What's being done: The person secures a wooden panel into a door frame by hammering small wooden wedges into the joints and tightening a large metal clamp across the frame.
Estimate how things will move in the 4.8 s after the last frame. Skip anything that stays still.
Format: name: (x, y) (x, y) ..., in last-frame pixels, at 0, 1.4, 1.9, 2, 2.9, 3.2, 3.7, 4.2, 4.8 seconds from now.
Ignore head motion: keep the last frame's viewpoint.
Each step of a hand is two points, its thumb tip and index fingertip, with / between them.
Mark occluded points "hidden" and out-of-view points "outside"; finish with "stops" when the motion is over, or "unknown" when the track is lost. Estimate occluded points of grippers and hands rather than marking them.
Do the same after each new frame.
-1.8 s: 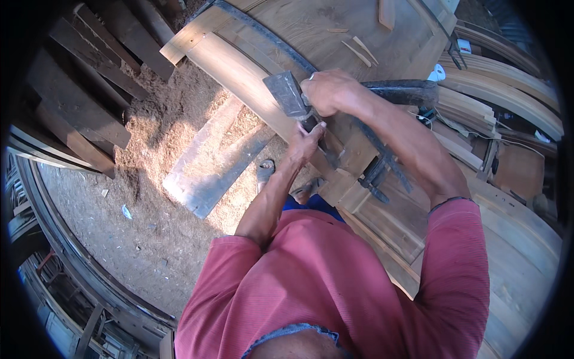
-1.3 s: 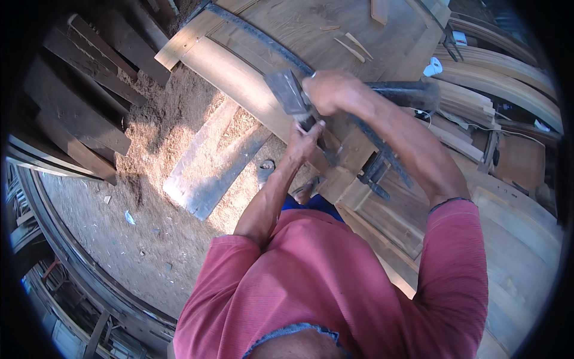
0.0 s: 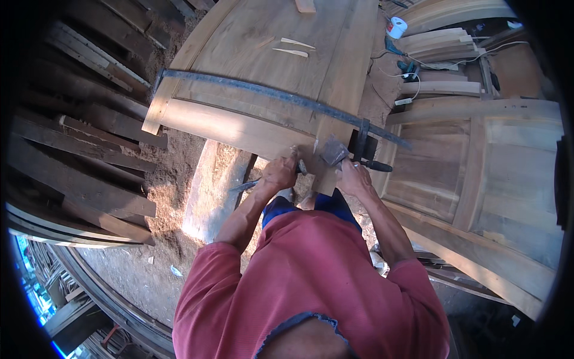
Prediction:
dark-handled hatchet hammer: (339, 158) (351, 158) (250, 83) (238, 93) (177, 76) (160, 60) (137, 49) (157, 73) (156, 78)
wood chisel: (266, 179) (273, 119) stops
thin wooden wedge: (291, 52) (297, 55) (166, 89) (154, 99) (162, 97) stops
left hand: (294, 172)/(294, 148) (293, 61)/(293, 59) (179, 91)/(177, 94) (168, 99)/(166, 100) (173, 101)/(171, 100) (155, 116)/(149, 122) (162, 128)/(169, 119) (161, 127)/(175, 112) (162, 129)/(178, 113)
right hand: (340, 175)/(344, 167) (339, 169)/(351, 168) (241, 87)/(245, 89) (229, 99)/(234, 100) (167, 88)/(176, 83) (147, 75)/(152, 67) (129, 70)/(135, 61) (152, 83)/(156, 76) (153, 87)/(157, 83)

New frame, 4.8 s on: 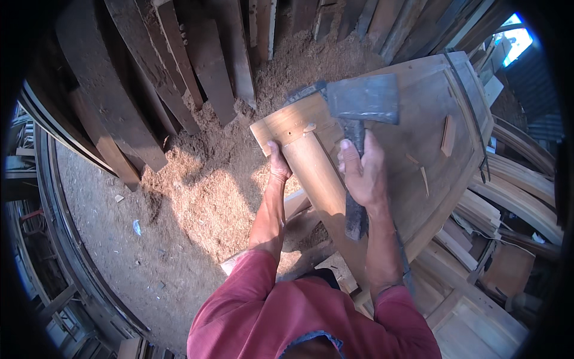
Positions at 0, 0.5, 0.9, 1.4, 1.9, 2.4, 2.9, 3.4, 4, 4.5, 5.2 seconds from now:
dark-handled hatchet hammer: (355, 135) (349, 144) (338, 150) (427, 216) (442, 256) (459, 255) (451, 257) (361, 145) (412, 210) (355, 193) (399, 108)
wood chisel: (366, 227) (366, 227) (366, 227) (366, 227) (366, 232) (370, 126) (333, 106) (328, 106) (333, 144) (329, 143) (266, 111)
left hand: (267, 143)/(286, 131) (269, 141)/(287, 131) (271, 138)/(291, 129) (301, 187)/(290, 182) (372, 241)/(382, 238) (397, 137)/(398, 125) (362, 112)/(358, 108) (356, 115)/(354, 110) (352, 160)/(354, 154) (350, 159)/(358, 150) (253, 94)/(241, 88)
right hand: (345, 143)/(348, 137) (340, 154)/(350, 141) (345, 149)/(350, 148) (426, 221)/(423, 216) (452, 256)/(452, 250) (479, 255)/(478, 243) (483, 259)/(482, 244) (377, 161)/(385, 161) (420, 205)/(418, 207) (364, 192)/(369, 193) (375, 110)/(377, 107)

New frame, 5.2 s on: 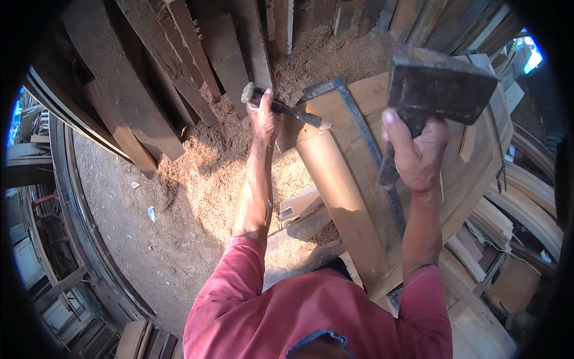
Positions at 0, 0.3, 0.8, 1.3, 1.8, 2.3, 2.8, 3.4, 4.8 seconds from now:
dark-handled hatchet hammer: (417, 112) (337, 21) (268, 69) (247, 66) (259, 65) (395, 196) (378, 231) (377, 235) (408, 201)
wood chisel: (283, 107) (270, 111) (260, 116) (259, 117) (261, 122) (315, 179) (352, 194) stops
thin wooden wedge: (441, 186) (441, 186) (441, 186) (441, 186) (441, 186) (441, 186) (441, 186) (442, 183) (307, 123)
left hand: (269, 90)/(257, 83) (270, 97)/(263, 94) (275, 100)/(275, 102) (278, 100)/(280, 105) (278, 106)/(275, 106) (352, 199)/(365, 192) (359, 228)/(364, 223) (304, 141)/(313, 123) (308, 131)/(303, 120)
right hand: (389, 115)/(392, 111) (248, 22)/(252, 6) (232, 86)/(233, 72) (219, 81)/(214, 69) (241, 86)/(240, 69) (373, 193)/(373, 191) (391, 224)/(394, 218) (429, 198)/(430, 196) (399, 220)/(406, 216)

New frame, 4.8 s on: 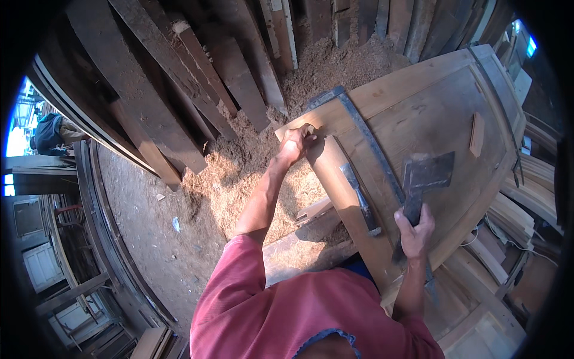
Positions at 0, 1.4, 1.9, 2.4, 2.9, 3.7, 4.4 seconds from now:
dark-handled hatchet hammer: (415, 197) (400, 107) (364, 137) (345, 147) (344, 149) (461, 204) (480, 248)
wood chisel: (361, 199) (361, 199) (361, 199) hidden hidden (368, 197) (342, 113)
left hand: (314, 139)/(308, 129) (272, 138)/(297, 132) (273, 137)/(299, 131) (275, 135)/(302, 131) (275, 135)/(302, 132) (372, 204)/(383, 196) (360, 111)/(357, 108)
right hand: (401, 214)/(408, 210) (341, 132)/(347, 123) (339, 150)/(346, 151) (331, 158)/(342, 152) (338, 159)/(347, 155) (451, 217)/(453, 202) (514, 255)/(517, 230)

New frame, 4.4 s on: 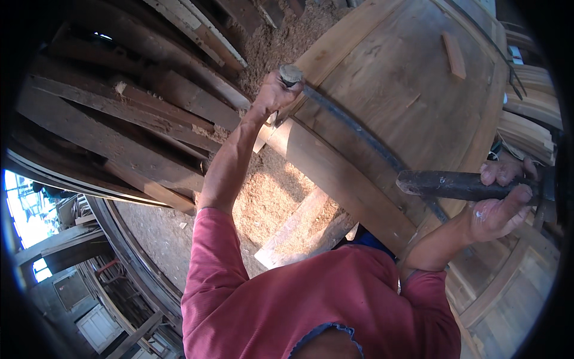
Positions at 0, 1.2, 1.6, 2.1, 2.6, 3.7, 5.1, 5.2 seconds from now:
dark-handled hatchet hammer: (489, 187) (423, 154) (362, 163) (305, 117) (116, 131) (152, 142) (348, 170) (352, 172)
wood chisel: (282, 92) (301, 124) (298, 120) (220, 121) (214, 135) (212, 141) (223, 176) (229, 174)
left hand: (303, 82)/(300, 80) (334, 134)/(340, 116) (329, 124)/(331, 107) (212, 106)/(204, 106) (222, 120)/(212, 119) (226, 121)/(226, 122) (256, 174)/(251, 159) (262, 175)/(257, 158)
right hand: (528, 194)/(524, 154) (419, 137)/(418, 133) (353, 153)/(357, 154) (301, 120)/(306, 116) (103, 140)/(111, 131) (156, 144)/(154, 136) (333, 159)/(339, 159) (339, 165)/(345, 164)

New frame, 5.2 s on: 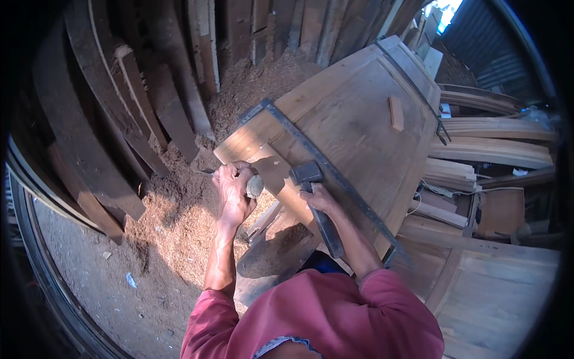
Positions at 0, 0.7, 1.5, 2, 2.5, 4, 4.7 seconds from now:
dark-handled hatchet hammer: (316, 199) (378, 203) stops
wood chisel: (233, 180) (356, 166) stops
metal bar clamp's screw handle: (388, 275) (388, 275) (369, 268) (377, 271) (379, 274) (376, 267) (374, 265)
left hand: (250, 190)/(254, 172) (354, 186)/(364, 186) (356, 293)/(351, 295) (330, 298)/(321, 294) (360, 269)/(354, 270) (359, 257)/(360, 256) (361, 257)/(363, 262)
right hand: (302, 194)/(305, 195) (377, 218)/(378, 213) (369, 279)/(369, 276) (378, 276)/(378, 270) (374, 275)/(374, 277) (374, 272)/(376, 268) (371, 270)/(375, 267)

